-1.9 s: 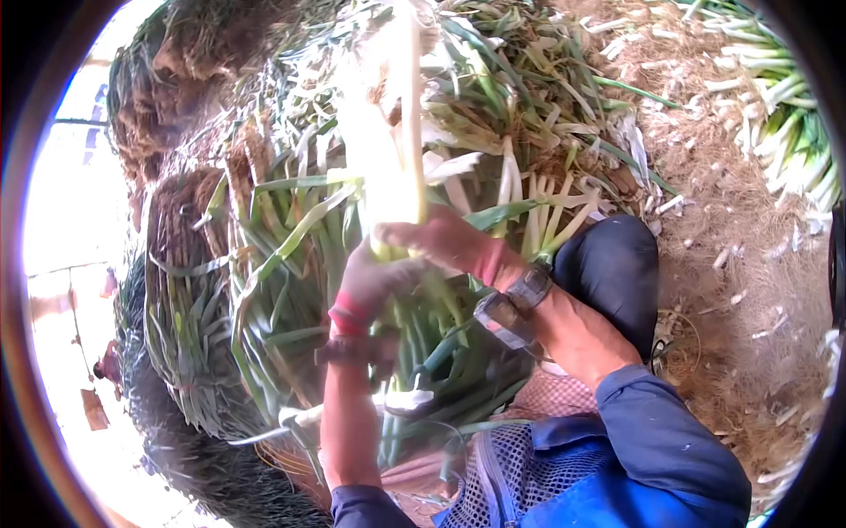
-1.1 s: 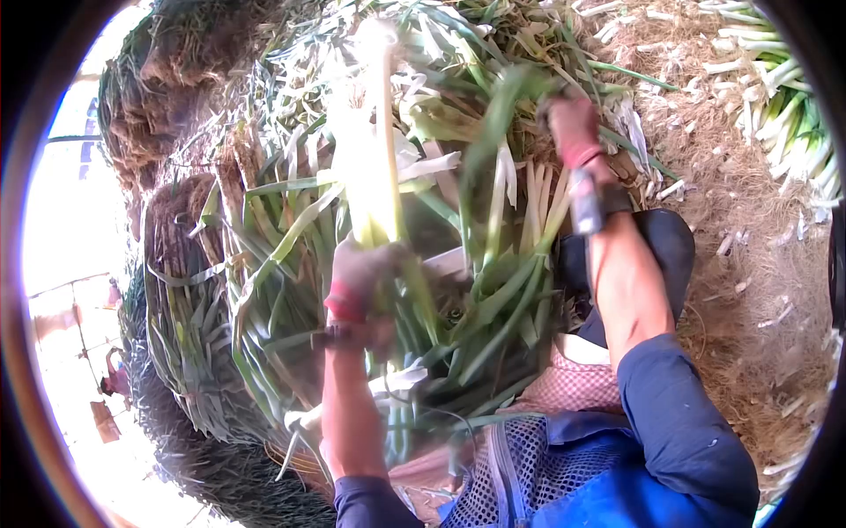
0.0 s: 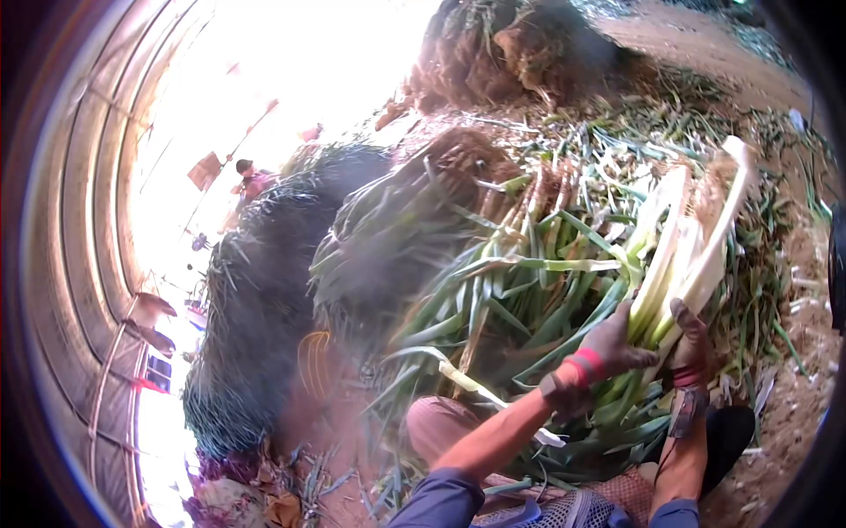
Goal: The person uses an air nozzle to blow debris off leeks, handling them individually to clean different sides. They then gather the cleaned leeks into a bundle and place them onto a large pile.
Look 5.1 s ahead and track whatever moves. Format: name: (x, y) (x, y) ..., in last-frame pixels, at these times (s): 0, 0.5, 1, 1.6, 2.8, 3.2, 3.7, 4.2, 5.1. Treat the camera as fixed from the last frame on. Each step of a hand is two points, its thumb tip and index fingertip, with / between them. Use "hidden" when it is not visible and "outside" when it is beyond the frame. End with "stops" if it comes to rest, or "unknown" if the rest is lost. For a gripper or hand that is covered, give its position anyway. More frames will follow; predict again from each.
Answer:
bunch of leeks: (657, 304) (719, 207) (468, 201) (502, 381) (478, 391) (478, 380) (482, 375) (478, 381) (503, 396)
left hand: (655, 353)/(636, 299) (686, 258)/(661, 136) (565, 201)/outside (496, 412)/(478, 370) (478, 413)/(458, 381) (483, 410)/(459, 372) (485, 407)/(463, 369) (477, 412)/(462, 370) (512, 412)/(477, 376)
right hand: (675, 296)/(656, 283) (782, 142)/(729, 96) unknown

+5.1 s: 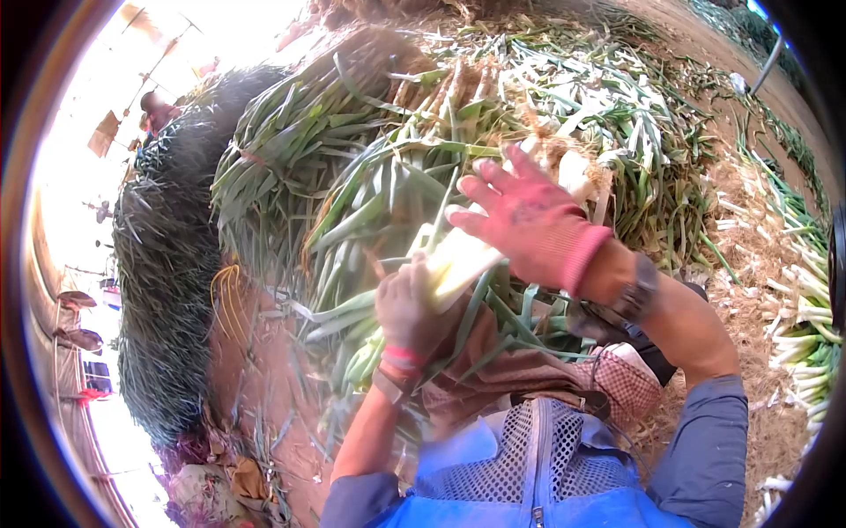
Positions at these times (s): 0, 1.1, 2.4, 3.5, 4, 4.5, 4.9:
bunch of leeks: (449, 271) (246, 270) (167, 312) (243, 275) (367, 312) (582, 272) hidden
left hand: (462, 290)/(417, 248) (350, 230)/(347, 173) (301, 272)/(305, 261) (219, 321)/(250, 207) (292, 324)/(308, 272) (602, 136)/(585, 113) unknown
right hand: (496, 229)/(462, 201) (282, 70)/(217, 85) unknown

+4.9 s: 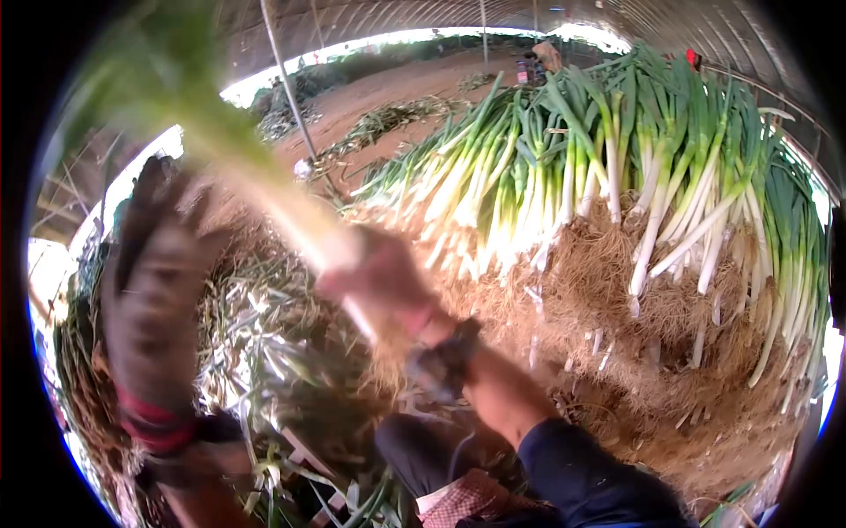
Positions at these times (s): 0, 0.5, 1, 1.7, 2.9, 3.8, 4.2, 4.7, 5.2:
bunch of leeks: (264, 185) (477, 173) hidden hidden hidden hidden hidden hidden hidden
bunch of leeks: hidden hidden (385, 461) (388, 462) (383, 469) (324, 476) (316, 497) (308, 511) (205, 507)
left hand: (158, 285)/(172, 193) (335, 462)/(329, 447) (357, 499)/(351, 493) (371, 486)/(355, 476) (389, 480)/(371, 471) (302, 471)/(308, 465) (289, 489)/(295, 480) (321, 509)/(305, 502) (170, 495)/(139, 468)
right hand: (323, 280)/(327, 253) (390, 338)/(403, 342) (348, 397)/(354, 398) (387, 431)/(401, 437) (378, 426)/(373, 432) (320, 479)/(323, 479) (326, 519)/(323, 510) outside/(322, 514) outside

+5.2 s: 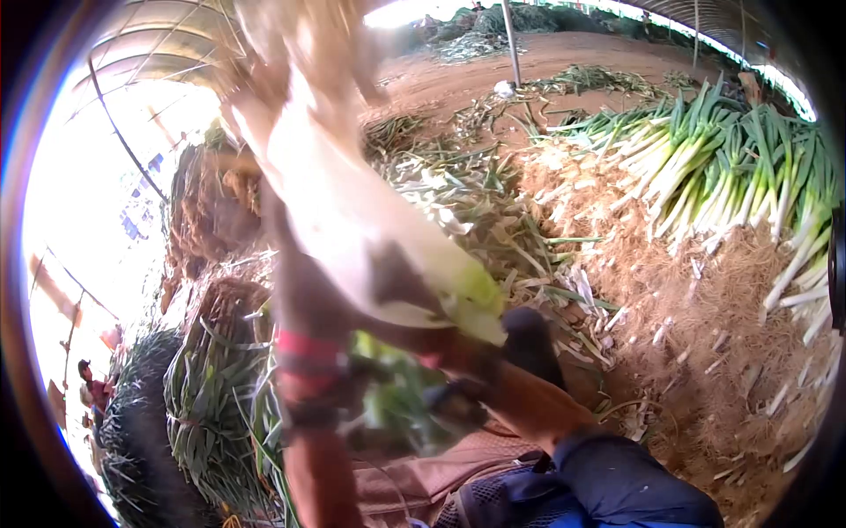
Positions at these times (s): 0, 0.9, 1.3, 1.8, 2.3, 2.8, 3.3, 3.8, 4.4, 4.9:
bunch of leeks: (390, 257) (292, 422) (314, 423) (318, 423) (317, 444) (325, 444) (313, 441) (319, 440) (297, 465) (293, 472)
stripped outer leek leaves: hidden (366, 383) (369, 393) (365, 286) (334, 268) (327, 304) (316, 334) (316, 322) (315, 344) (355, 295)
left hand: (335, 240)/(310, 205) (300, 420)/(287, 394) (346, 444)/(297, 413) (342, 455)/(297, 427) (336, 463)/(293, 441) (339, 465)/(294, 440) (337, 466)/(294, 442) (335, 466)/(302, 440) (324, 482)/(295, 460) (317, 486)/(293, 464)
right hand: (355, 338)/(348, 301) (305, 451)/(288, 438) (309, 432)/(298, 413) (295, 295)/(292, 294) (314, 300)/(318, 305) (322, 318)/(333, 317) (295, 360)/(295, 344) (310, 359)/(328, 345) (314, 380)/(311, 358) (340, 290)/(353, 291)

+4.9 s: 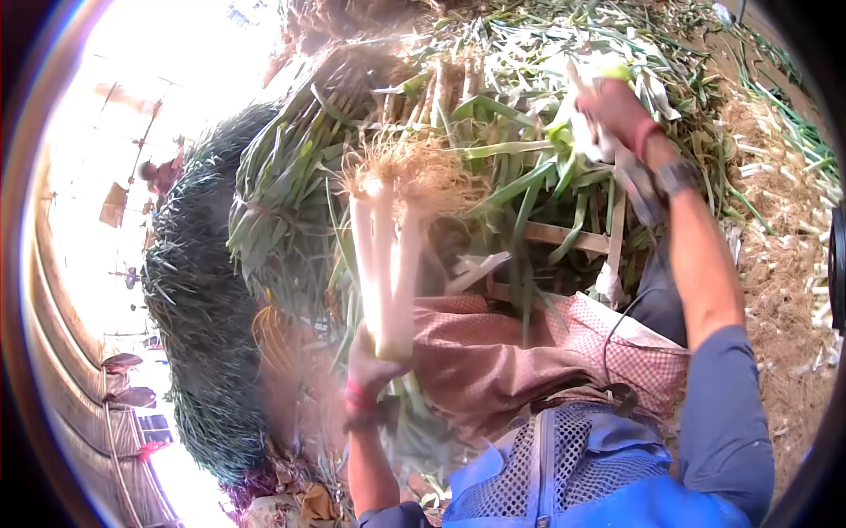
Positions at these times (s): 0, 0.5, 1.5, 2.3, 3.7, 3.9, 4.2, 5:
bunch of leeks: (390, 323) (458, 307) (443, 338) (471, 351) hidden hidden hidden hidden
left hand: (417, 355)/(392, 310) (464, 328)/(430, 291) (487, 330)/(518, 308) (484, 358)/(501, 326) unknown
right hand: (569, 102)/(580, 112) (574, 112)/(549, 38) (546, 320)/(535, 279) (529, 342)/(512, 320) unknown

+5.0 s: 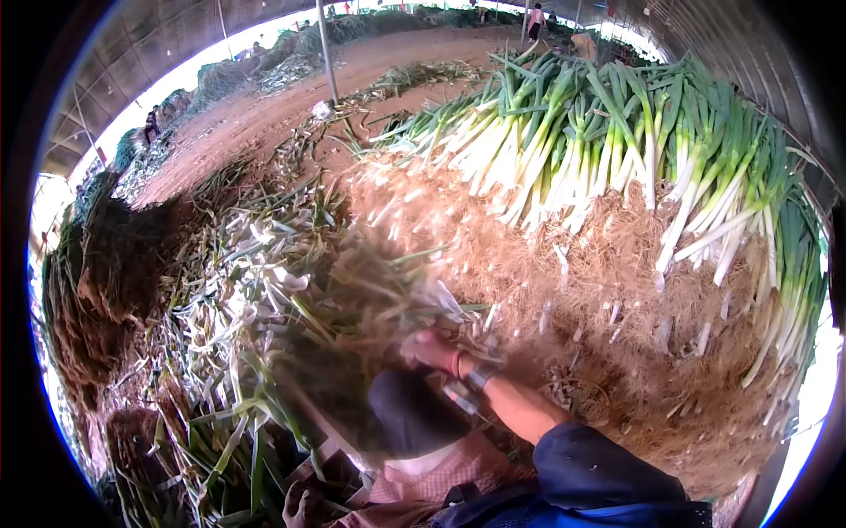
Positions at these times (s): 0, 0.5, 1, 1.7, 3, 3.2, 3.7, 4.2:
handful of peeled leeks: hidden hidden hidden (507, 89) (516, 119) (515, 118) (511, 122) hidden
left hand: (308, 479)/(303, 467) (301, 498)/(297, 486) (213, 327)/(209, 317) (516, 112)/(493, 91) (521, 135)/(512, 123) (518, 132)/(511, 119) (514, 131)/(503, 109) (435, 166)/(432, 164)
right hand: (404, 342)/(410, 350) (453, 371)/(457, 376) (374, 255)/(384, 253) (525, 102)/(542, 92) (526, 136)/(533, 132) (523, 134)/(536, 129) (515, 82)/(524, 81) (617, 157)/(641, 161)

